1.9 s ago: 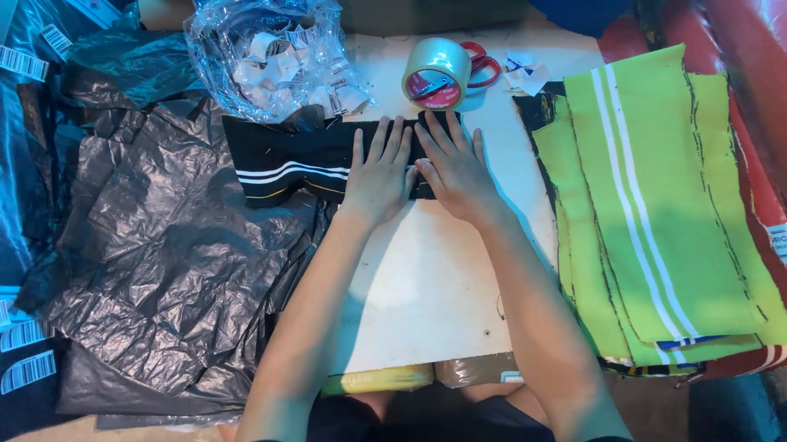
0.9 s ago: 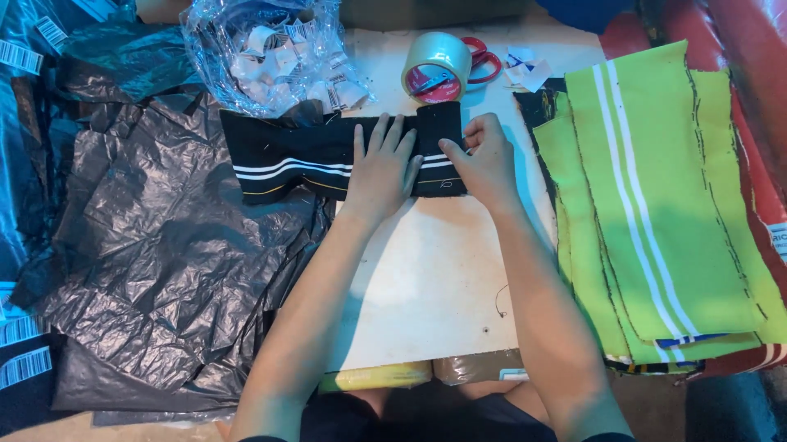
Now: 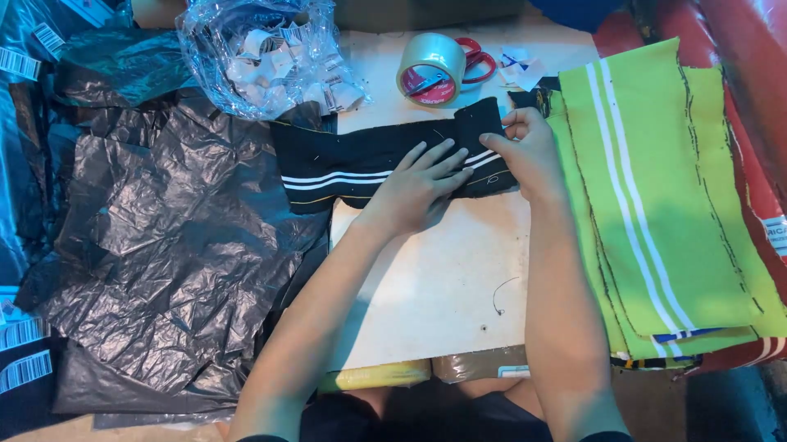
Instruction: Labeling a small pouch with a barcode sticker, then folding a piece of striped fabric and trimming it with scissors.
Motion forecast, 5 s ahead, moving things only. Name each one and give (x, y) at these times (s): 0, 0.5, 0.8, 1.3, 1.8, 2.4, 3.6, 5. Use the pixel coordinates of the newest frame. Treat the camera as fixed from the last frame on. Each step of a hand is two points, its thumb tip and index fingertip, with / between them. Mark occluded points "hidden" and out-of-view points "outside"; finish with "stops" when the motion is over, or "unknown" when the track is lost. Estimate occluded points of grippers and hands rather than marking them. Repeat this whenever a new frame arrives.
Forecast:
black fabric with white stripes: (391, 157) (362, 159) (371, 160) (372, 161) (370, 160) (371, 161) (367, 163) (385, 163)
left hand: (451, 199)/(470, 176) (427, 174)/(431, 163) (395, 152)/(402, 148) (378, 145)/(381, 127) (378, 144)/(383, 126) (368, 141)/(378, 125) (407, 154)/(412, 139) (414, 181)/(426, 166)
right hand: (483, 135)/(502, 118) (473, 119)/(474, 119) (449, 123)/(453, 112) (411, 162)/(412, 126) (409, 154)/(415, 119) (409, 157)/(405, 124) (434, 138)/(454, 139) (433, 131)/(431, 121)

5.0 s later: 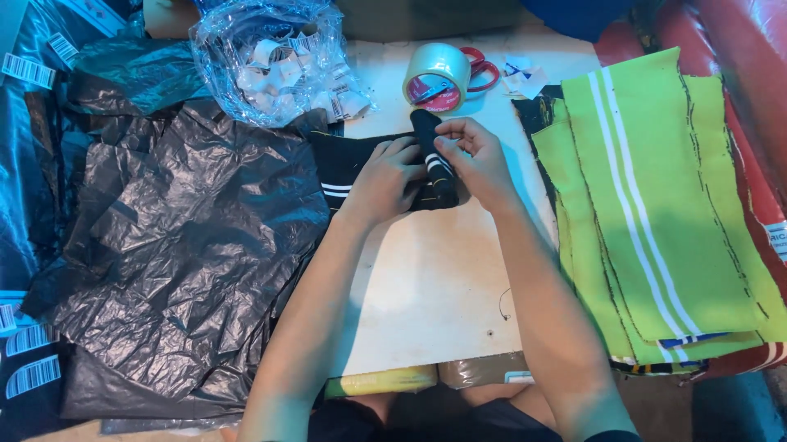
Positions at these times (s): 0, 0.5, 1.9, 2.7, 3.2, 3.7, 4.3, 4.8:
black fabric with white stripes: (391, 169) (390, 172) (393, 170) (434, 170) (401, 175) (396, 176) (403, 175) (405, 174)
left hand: (419, 187)/(431, 173) (378, 141)/(383, 131) (378, 143)/(383, 130) (399, 160)/(403, 144) (356, 135)/(373, 118) (364, 132)/(365, 121) (356, 138)/(352, 137) (360, 137)/(363, 113)
right hand: (439, 138)/(437, 129) (409, 161)/(411, 129) (440, 136)/(445, 141) (467, 149)/(486, 126) (427, 142)/(426, 134) (390, 179)/(385, 145) (408, 167)/(428, 158) (409, 166)/(427, 156)

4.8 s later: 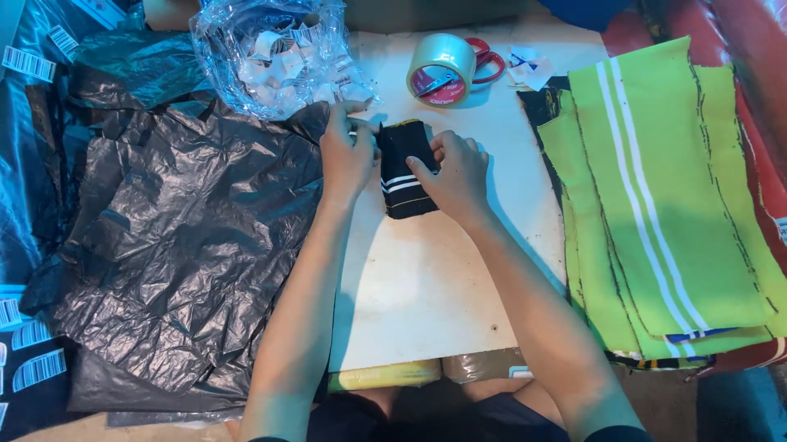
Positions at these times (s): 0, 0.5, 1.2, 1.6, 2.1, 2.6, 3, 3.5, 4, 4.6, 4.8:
black fabric with white stripes: (407, 168) (411, 166) (426, 146) (449, 153) (427, 141) (431, 105) (455, 133) (426, 150) (410, 145) (405, 152) (404, 152)
roll of clear packing tape: (440, 69) (440, 69) (440, 69) (440, 69) (440, 69) (440, 69) (440, 69) (440, 69) (440, 69) (437, 60) (417, 43)
left hand: (361, 130)/(364, 106) (391, 139)/(384, 104) (415, 120)/(410, 134) (444, 157)/(441, 135) (393, 126)/(388, 103) (409, 133)/(415, 104) (465, 176)/(466, 151) (427, 139)/(428, 127) (418, 131)/(407, 116) (404, 135)/(403, 122) (415, 130)/(404, 123)
right hand: (411, 159)/(429, 149) (407, 155)/(416, 142) (424, 140)/(439, 113) (476, 110)/(472, 112) (466, 121)/(463, 105) (494, 105)/(487, 101) (480, 116)/(476, 120) (438, 137)/(447, 109) (453, 122)/(456, 113) (445, 108)/(469, 48) (435, 125)/(447, 71)

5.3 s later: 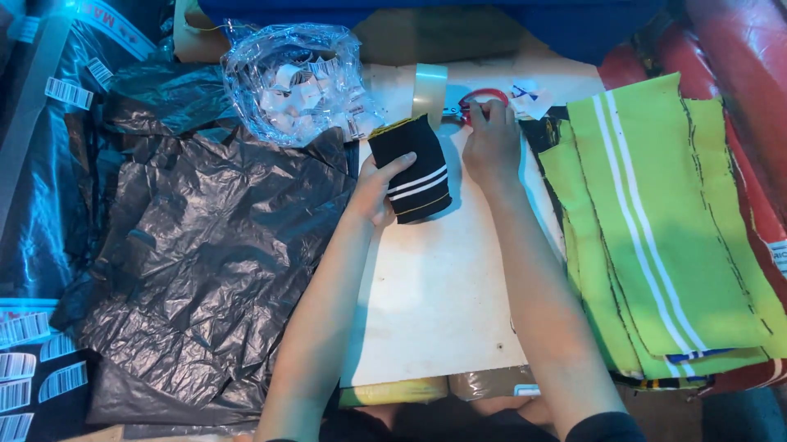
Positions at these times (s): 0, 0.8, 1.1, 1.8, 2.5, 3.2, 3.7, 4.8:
black fabric with white stripes: (411, 169) (399, 158) (403, 158) (398, 158) (404, 162) (416, 171) (422, 164) (381, 133)
red-handled scissors: (467, 112) (463, 134) (476, 174) (455, 184) (462, 190) (462, 168) (474, 162) (451, 195)
left hand: (423, 152)/(409, 143) (402, 144)/(389, 134) (407, 144)/(394, 133) (401, 145)/(390, 135) (414, 153)/(397, 134) (432, 159)/(418, 144) (436, 161)/(416, 142) (392, 133)/(370, 115)
right hand: (477, 126)/(470, 108) (486, 117)/(477, 110) (481, 147)/(478, 146) (449, 180)/(464, 164) (467, 188)/(457, 180) (436, 172)/(459, 148) (448, 166)/(473, 149) (425, 200)/(423, 188)

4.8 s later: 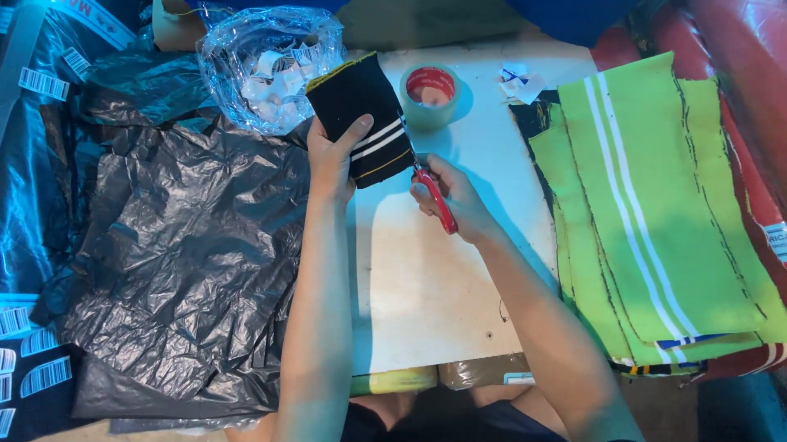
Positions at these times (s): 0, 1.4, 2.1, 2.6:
right hand: (408, 187)/(407, 175) (420, 180)/(411, 163) stops

